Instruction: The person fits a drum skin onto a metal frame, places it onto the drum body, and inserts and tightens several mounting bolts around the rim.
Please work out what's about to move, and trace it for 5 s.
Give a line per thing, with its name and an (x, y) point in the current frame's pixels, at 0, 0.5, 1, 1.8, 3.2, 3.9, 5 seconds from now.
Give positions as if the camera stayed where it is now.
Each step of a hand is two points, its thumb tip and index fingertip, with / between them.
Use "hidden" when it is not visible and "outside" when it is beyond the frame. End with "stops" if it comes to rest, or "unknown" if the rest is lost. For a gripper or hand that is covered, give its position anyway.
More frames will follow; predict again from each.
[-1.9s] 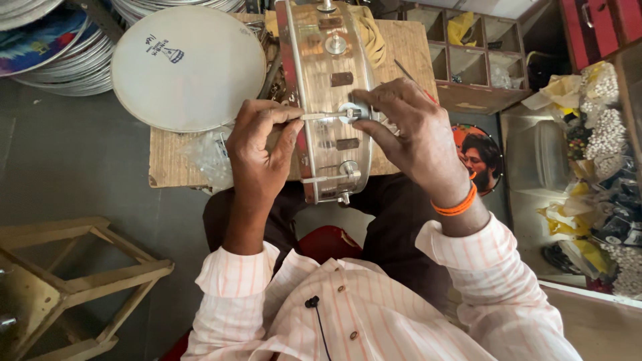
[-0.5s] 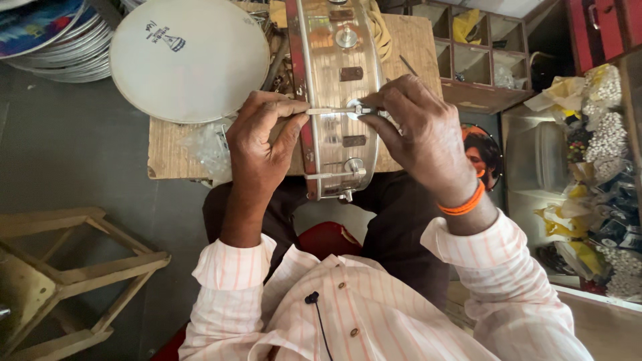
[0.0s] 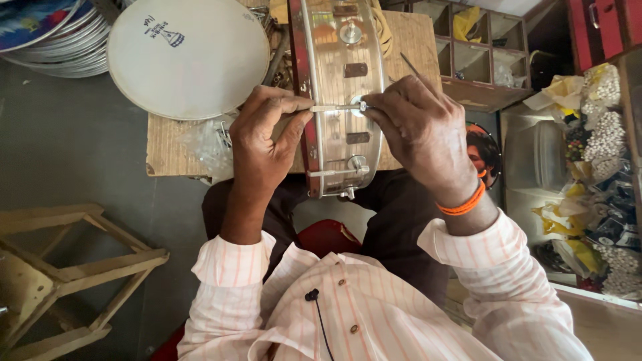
long metal hook bolt: (333, 107) (333, 107) (332, 106) (333, 107) (333, 107) (334, 110) (319, 107)
left hand: (309, 111)/(305, 103) (309, 110)/(304, 103) (307, 111)/(301, 102) (308, 112)/(302, 103) (309, 115)/(305, 101) (309, 116)/(303, 107) (295, 117)/(287, 108)

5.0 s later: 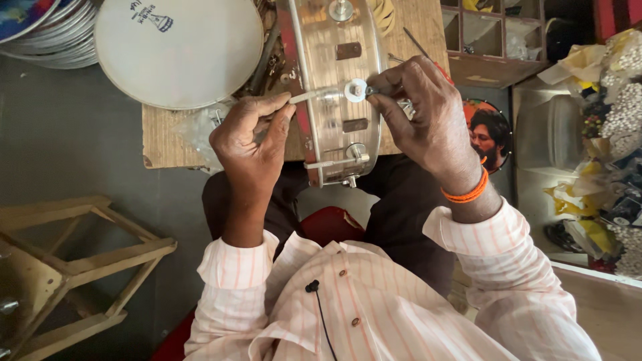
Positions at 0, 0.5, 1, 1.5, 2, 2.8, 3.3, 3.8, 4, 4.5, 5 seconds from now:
clear drum body with metal rim and red skin: (331, 82) (330, 82) (333, 84) (333, 85) (351, 73) (351, 73) (351, 73) (351, 73) (351, 73) (351, 73) (357, 64)
long metal hook bolt: (315, 94) (314, 97) (320, 97) (314, 98) (255, 93) (259, 75) (295, 22) (323, 26) (322, 25) (319, 26) (329, 9)
small metal nut: (370, 91) (369, 91) (369, 91) (370, 96) (415, 99) (456, 67) (408, 35) (404, 32) (400, 32) (396, 35) (373, 6)
left hand: (291, 106)/(282, 97) (284, 104)/(278, 97) (314, 129)/(292, 96) (294, 123)/(280, 98) (237, 119)/(233, 115) (229, 93)/(228, 90) (257, 28)/(254, 21) (291, 27)/(285, 21) (292, 29)/(285, 23) (286, 38)/(289, 22) (324, 62)/(294, 9)
right hand: (373, 96)/(380, 85) (374, 95)/(379, 85) (372, 93)/(377, 85) (371, 101)/(380, 89) (414, 108)/(422, 93) (447, 81)/(460, 74) (409, 41)/(413, 30) (405, 37)/(411, 28) (401, 38)/(407, 32) (395, 38)/(403, 32) (382, 9)/outside

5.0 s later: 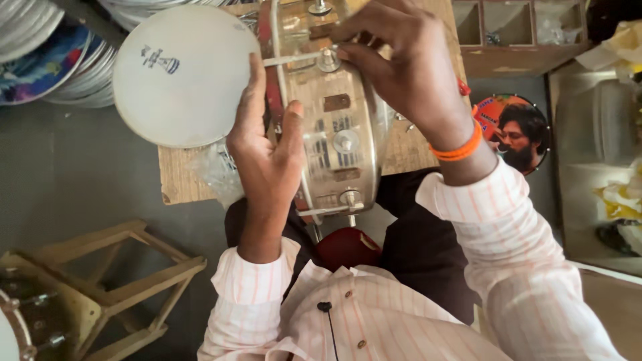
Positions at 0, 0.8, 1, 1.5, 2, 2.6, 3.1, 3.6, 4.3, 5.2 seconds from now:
long metal hook bolt: (292, 58) (292, 56) (301, 52) stops
small metal nut: (335, 48) (321, 51) (323, 46) (325, 52) (324, 56) (332, 51) (327, 51) (327, 51) (329, 49) (324, 54)
left hand: (295, 106)/(258, 64) (283, 64)/(265, 57) (286, 62)/(280, 52) (292, 67)/(283, 62) (297, 63)/(283, 60) (296, 66)/(287, 60) (296, 64)/(284, 66) (295, 60)/(286, 64) (299, 61)/(289, 63) (294, 62)/(284, 66)
right hand: (345, 49)/(348, 38) (333, 55)/(333, 49) (333, 51)/(333, 45) (334, 58)/(335, 44) (333, 59)/(325, 43) (333, 51)/(334, 42) (336, 54)/(335, 43) (334, 53)/(338, 49) (334, 53)/(343, 45) (331, 55)/(335, 50)

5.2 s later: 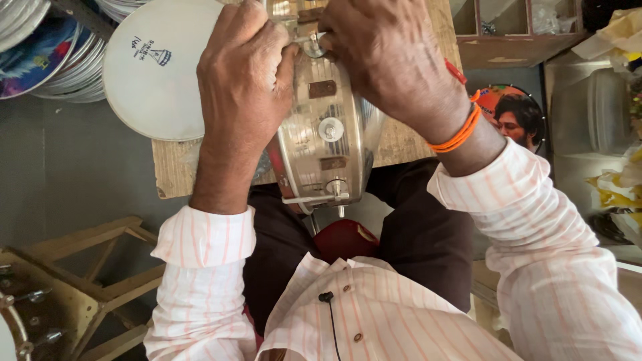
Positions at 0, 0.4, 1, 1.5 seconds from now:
long metal hook bolt: (300, 40) (285, 41) (275, 34) (279, 33)
left hand: (291, 47)/(281, 50) (289, 65)/(263, 29) (269, 83)/(240, 39) (273, 75)/(243, 27)
right hand: (329, 39)/(333, 32) (328, 44)/(336, 27) (327, 31)/(331, 19) (320, 31)/(338, 27)

